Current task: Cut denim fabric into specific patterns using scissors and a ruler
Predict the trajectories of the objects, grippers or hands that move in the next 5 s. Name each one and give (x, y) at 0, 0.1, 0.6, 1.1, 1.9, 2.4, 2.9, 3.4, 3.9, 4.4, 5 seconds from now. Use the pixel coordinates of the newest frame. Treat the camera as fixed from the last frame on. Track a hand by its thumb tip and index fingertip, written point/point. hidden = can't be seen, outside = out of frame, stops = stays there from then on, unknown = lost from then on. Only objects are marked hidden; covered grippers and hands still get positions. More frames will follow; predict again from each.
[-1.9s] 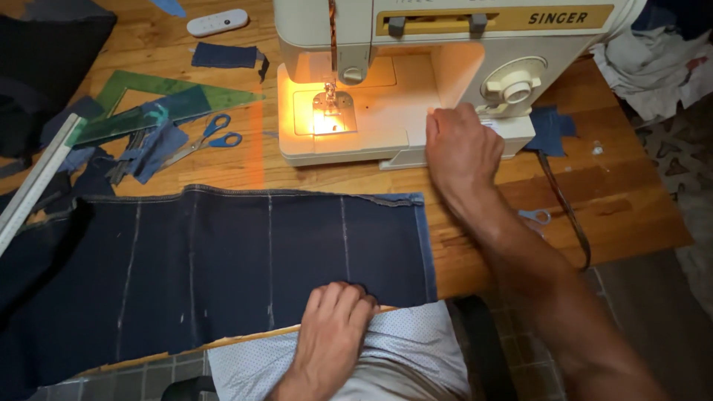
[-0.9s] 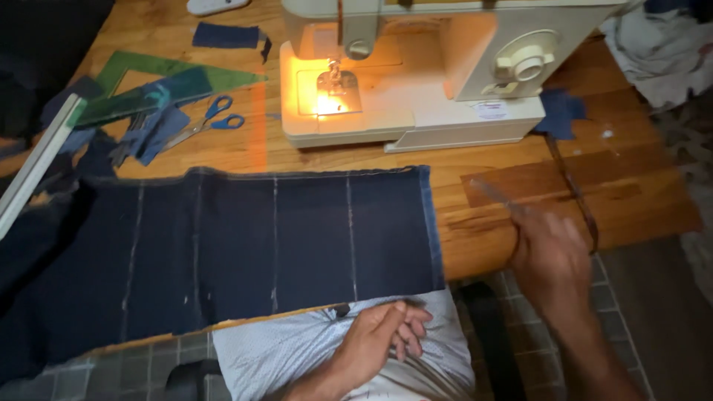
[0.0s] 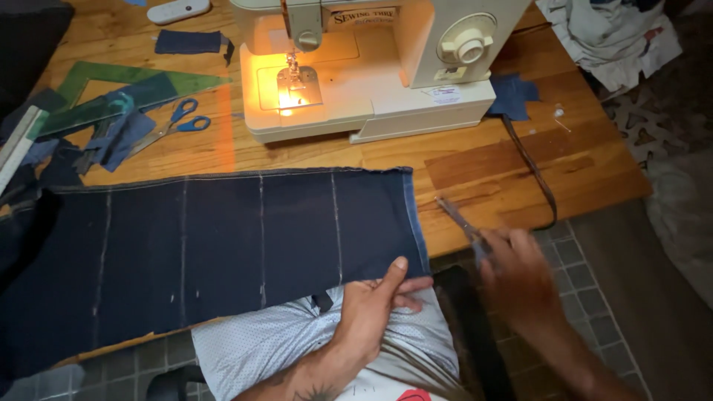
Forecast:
large chalk-marked dark denim panel: (206, 251) (207, 251) (236, 242) (245, 240) (238, 246) (240, 247) (238, 249) (238, 251) stops
gray-handled scissors: (474, 236) (466, 260) (448, 340) (439, 315) (433, 316) (429, 315) (429, 311) (430, 311) (432, 303) (436, 300) (437, 285)
left hand: (405, 259)/(426, 287) (409, 260)/(410, 315) (417, 267)/(429, 286) (422, 274)/(441, 280) (415, 281)/(429, 291) (415, 286)/(438, 308) (414, 295)/(430, 312) (415, 297)/(435, 307) (416, 297)/(414, 334) (414, 295)/(415, 331) (415, 297)/(420, 323)
right hand: (490, 263)/(483, 235) (472, 285)/(467, 255) (456, 370)/(429, 350) (442, 338)/(419, 325) (441, 349)/(415, 327) (451, 323)/(413, 320) (439, 343)/(412, 324) (438, 342)/(413, 332) (441, 335)/(416, 320) (445, 332)/(423, 311) (442, 316)/(419, 298)

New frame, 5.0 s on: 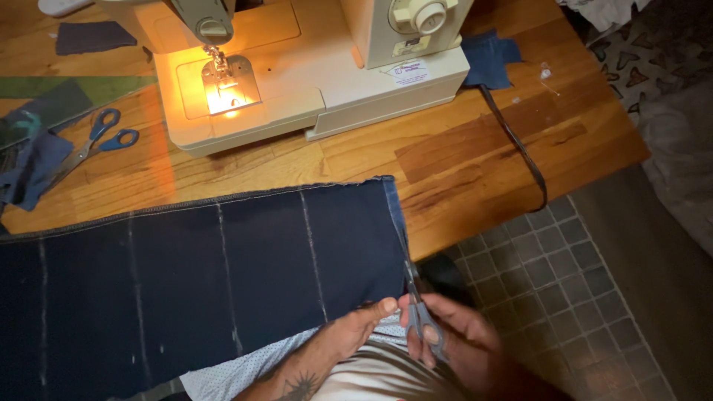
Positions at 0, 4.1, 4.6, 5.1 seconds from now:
large chalk-marked dark denim panel: (196, 285) hidden hidden (172, 309)
gray-handled scissors: (416, 299) (409, 177) (405, 166) (385, 193)
right hand: (425, 328)/(401, 305) (420, 201)/(401, 178) (418, 194)/(397, 174) (397, 227)/(382, 201)

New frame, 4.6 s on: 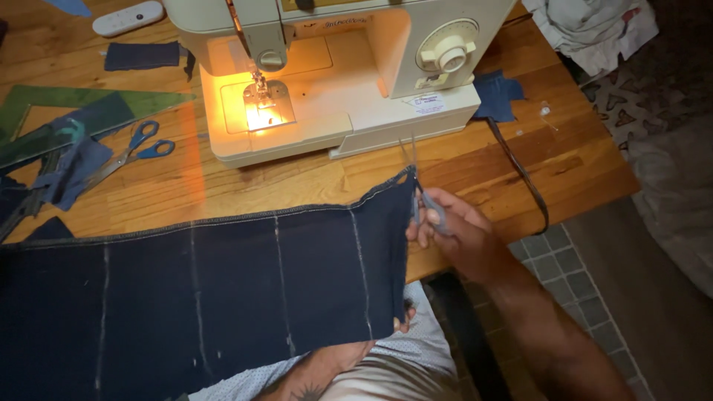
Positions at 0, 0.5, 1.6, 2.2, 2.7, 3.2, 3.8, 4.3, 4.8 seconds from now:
large chalk-marked dark denim panel: hidden (199, 316) (131, 327) (105, 335) (133, 326) (133, 326) (133, 326) (111, 342) (122, 315)
gray-handled scissors: (420, 192) (404, 216) (367, 221) (444, 181) (461, 200) stops
blue-handled scissors: (134, 153) (134, 153) (134, 153) (134, 153) (134, 153) (101, 152) (327, 386) (347, 394) (363, 266)
narrow light blue denim hem strip: hidden hidden hidden hidden (326, 214) (405, 170) (409, 183) stops
right hand: (434, 218)/(413, 199) (417, 247)/(401, 223) (388, 245)/(368, 230) (467, 213)/(457, 194) (342, 262)/(345, 238) (421, 201)/(428, 180) outside/(336, 388) outside/(328, 361) (375, 299)/(362, 263)

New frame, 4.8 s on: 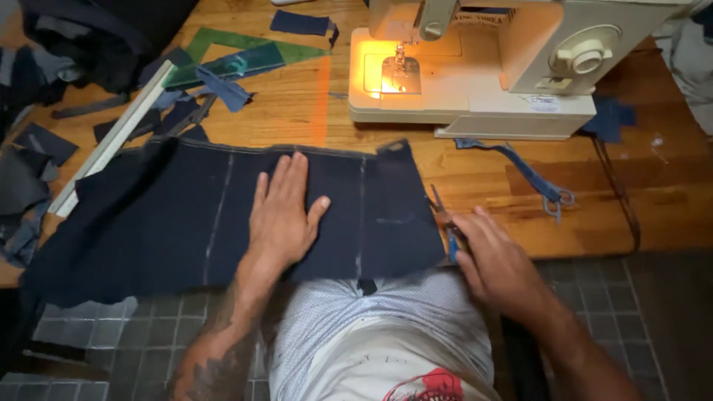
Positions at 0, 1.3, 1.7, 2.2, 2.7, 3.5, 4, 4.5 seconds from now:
large chalk-marked dark denim panel: (234, 218) (249, 212) (249, 212) (249, 212) (249, 212) (249, 212) (261, 213) (265, 215)
blue-handled scissors: (448, 228) (415, 333) (402, 327) (413, 335) (434, 330) (408, 338) stops
left hand: (328, 202)/(304, 164) (356, 281)/(366, 265) (362, 275)/(369, 262) (369, 270)/(370, 258) (373, 271)/(375, 255) (378, 297)/(383, 294) (390, 278)/(403, 289) (390, 283)/(384, 307)
right hand: (455, 257)/(452, 222) (422, 351)/(402, 343) (409, 347)/(387, 330) (426, 361)/(396, 338) (454, 355)/(415, 327) (414, 357)/(392, 345) (407, 369)/(391, 346) (408, 371)/(393, 345)

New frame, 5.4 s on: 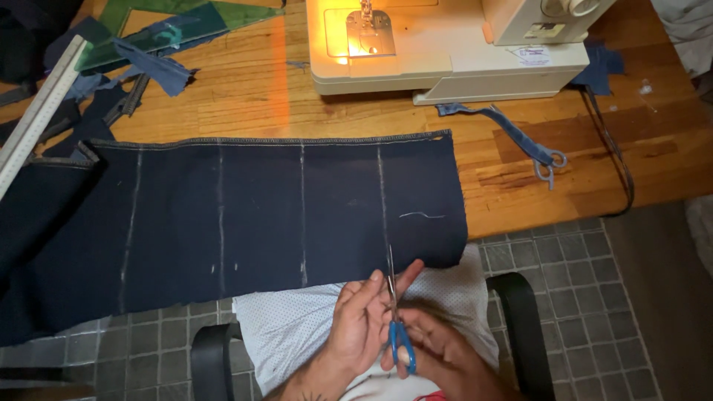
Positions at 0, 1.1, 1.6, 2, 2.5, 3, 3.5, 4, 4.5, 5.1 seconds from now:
large chalk-marked dark denim panel: (225, 218) (234, 218) (235, 220) (237, 222) (238, 223) (244, 224) (250, 225) (258, 225) (262, 218) (265, 215)
blue-handled scissors: (397, 323) (401, 309) (403, 300) (404, 287) (407, 271) (414, 251) (420, 234) (426, 222) (430, 203) (433, 187)
left hand: (378, 271)/(381, 319) (388, 280)/(411, 302) (387, 283)/(393, 318) (388, 286)/(403, 297) (391, 290)/(406, 299) (395, 293)/(407, 300) (399, 298)/(411, 299) (404, 299)/(422, 288) (403, 297)/(418, 270) (403, 298)/(418, 272)
right hand: (398, 349)/(380, 326) (401, 335)/(385, 309) (404, 325)/(388, 299) (405, 316)/(390, 295) (408, 294)/(391, 274) (415, 272)/(397, 262) (426, 250)/(402, 247) (437, 236)/(409, 228) (433, 216)/(414, 210) (433, 204)/(417, 189)

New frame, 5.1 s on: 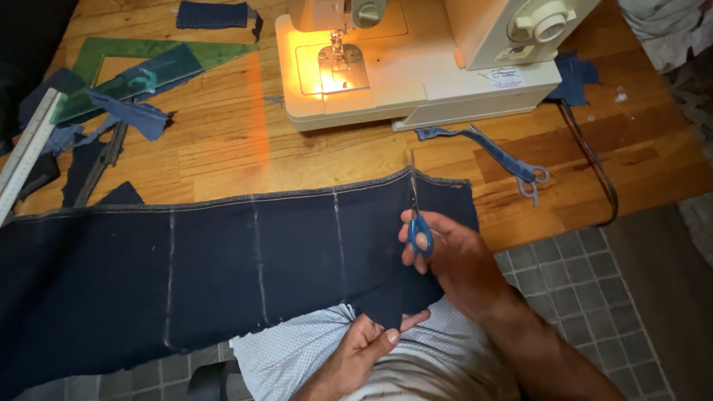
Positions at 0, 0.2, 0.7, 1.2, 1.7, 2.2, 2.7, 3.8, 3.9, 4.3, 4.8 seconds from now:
large chalk-marked dark denim panel: (247, 265) (247, 265) (220, 272) (200, 270) (196, 281) (197, 296) (202, 292) (208, 289) (206, 290) (209, 285) (210, 282)
blue-handled scissors: (417, 216) (418, 202) (411, 196) (428, 174) (382, 193) (401, 400) (391, 379) (392, 371) (391, 367) (389, 357) (387, 339)
small dark denim rectangle: hidden hidden (442, 199) (459, 236) (466, 210) stops
left hand: (396, 332)/(410, 301) (395, 331)/(410, 310) (399, 328)/(414, 295) (340, 317)/(349, 316) (348, 315)/(361, 349) (352, 317)/(361, 342) (364, 316)/(377, 336) (368, 323)/(372, 354) (369, 324)/(375, 350) (371, 327)/(381, 362) (372, 328)/(381, 362)
right hand: (418, 235)/(402, 218) (416, 220)/(400, 207) (409, 213)/(397, 195) (429, 195)/(420, 174) (384, 212)/(375, 184) outside/(390, 399) (398, 400)/(380, 384) outside/(379, 365) (395, 399)/(378, 365) (391, 389)/(373, 354) (389, 371)/(373, 347)

